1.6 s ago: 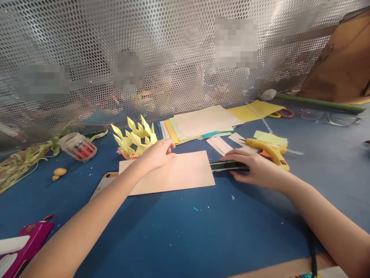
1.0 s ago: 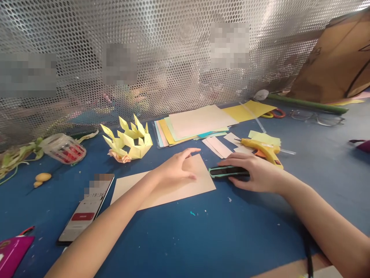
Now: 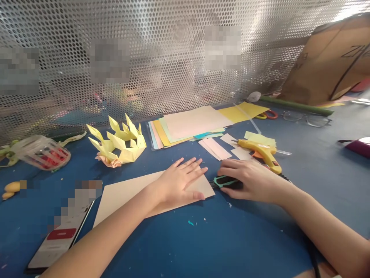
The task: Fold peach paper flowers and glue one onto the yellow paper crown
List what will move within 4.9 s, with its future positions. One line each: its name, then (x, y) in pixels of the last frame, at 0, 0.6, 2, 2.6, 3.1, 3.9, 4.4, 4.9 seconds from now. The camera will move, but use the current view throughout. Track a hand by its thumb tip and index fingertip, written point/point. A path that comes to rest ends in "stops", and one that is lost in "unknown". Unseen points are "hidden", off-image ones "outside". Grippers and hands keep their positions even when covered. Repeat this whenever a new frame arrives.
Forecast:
black and teal utility knife: (234, 181) (234, 186) (234, 190) (234, 190) (233, 190) (231, 193) stops
left hand: (211, 202)/(208, 169) (202, 184)/(208, 170) (204, 188)/(208, 171) (204, 188)/(208, 171) (203, 188)/(208, 172) (197, 183)/(195, 186) (198, 185)/(194, 183) (198, 185)/(195, 181)
right hand: (222, 185)/(221, 182) (226, 191)/(229, 189) (221, 194)/(232, 191) (222, 196)/(234, 193) (221, 196)/(233, 192) (216, 199)/(216, 190) (218, 199)/(217, 192) (215, 199)/(214, 193)

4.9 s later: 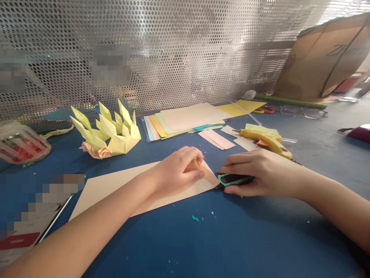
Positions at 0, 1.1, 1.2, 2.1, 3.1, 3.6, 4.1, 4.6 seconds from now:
left hand: (202, 172)/(199, 167) (205, 173)/(202, 169) (205, 173)/(202, 169) (214, 181)/(199, 166) (215, 178)/(197, 164) stops
right hand: (224, 186)/(221, 181) (230, 182)/(217, 179) (229, 182)/(217, 179) (230, 184)/(221, 182) stops

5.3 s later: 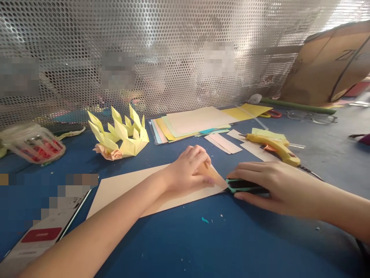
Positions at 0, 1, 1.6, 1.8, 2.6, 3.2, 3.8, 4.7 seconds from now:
black and teal utility knife: hidden (251, 196) (252, 195) (249, 194) (246, 192) (243, 190) (242, 190) (239, 192)
left hand: (225, 184)/(208, 170) (211, 172)/(207, 168) (214, 173)/(207, 167) (212, 174)/(215, 157) (218, 176)/(219, 162) stops

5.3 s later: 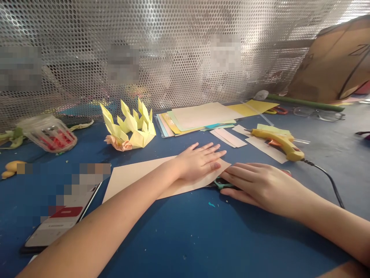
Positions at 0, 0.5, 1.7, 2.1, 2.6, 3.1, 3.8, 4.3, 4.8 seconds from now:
folded peach paper sheet: (168, 177) (170, 178) (171, 198) (171, 198) (171, 198) (170, 197) (174, 200) stops
black and teal utility knife: (243, 181) hidden (244, 169) (244, 170) (243, 171) (241, 174) (240, 169) stops
left hand: (224, 164)/(226, 153) (225, 161)/(224, 151) (212, 176)/(210, 161) (213, 177)/(209, 161) (214, 178)/(209, 160) (215, 176)/(209, 159) (206, 166)/(201, 155) (209, 172)/(207, 159) (218, 182)/(206, 159)

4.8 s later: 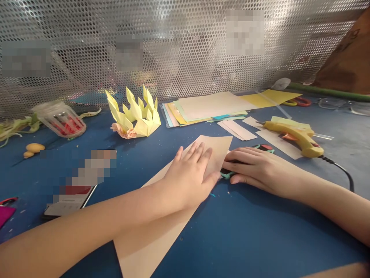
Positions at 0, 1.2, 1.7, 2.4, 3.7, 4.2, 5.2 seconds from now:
folded peach paper sheet: (176, 190) (186, 182) (186, 183) (186, 184) (185, 184) hidden hidden
left hand: (221, 173)/(210, 150) (213, 164)/(210, 149) unknown
right hand: (230, 180)/(214, 169) (235, 171)/(217, 162) (234, 171)/(218, 165) (237, 172)/(216, 161) (232, 177)/(214, 168) (234, 179)/(211, 166) (229, 184)/(213, 173)

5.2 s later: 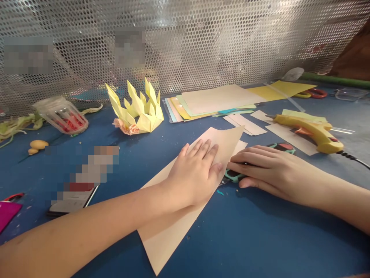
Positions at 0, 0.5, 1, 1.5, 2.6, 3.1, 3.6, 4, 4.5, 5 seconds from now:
folded peach paper sheet: hidden (192, 180) (196, 175) (191, 167) (197, 171) (194, 172) stops
black and teal utility knife: (254, 163) (254, 165) (255, 163) (254, 158) (243, 144) (242, 145) (242, 147) (240, 147) (239, 149) (237, 154)
right hand: (240, 183)/(221, 170) (239, 185)/(214, 169) (240, 183)/(221, 170) (238, 175)/(218, 165) (230, 159)/(215, 151) (231, 162)/(218, 153) (229, 166)/(221, 154) (228, 166)/(221, 155) (228, 170)/(222, 158) (227, 175)/(220, 163)

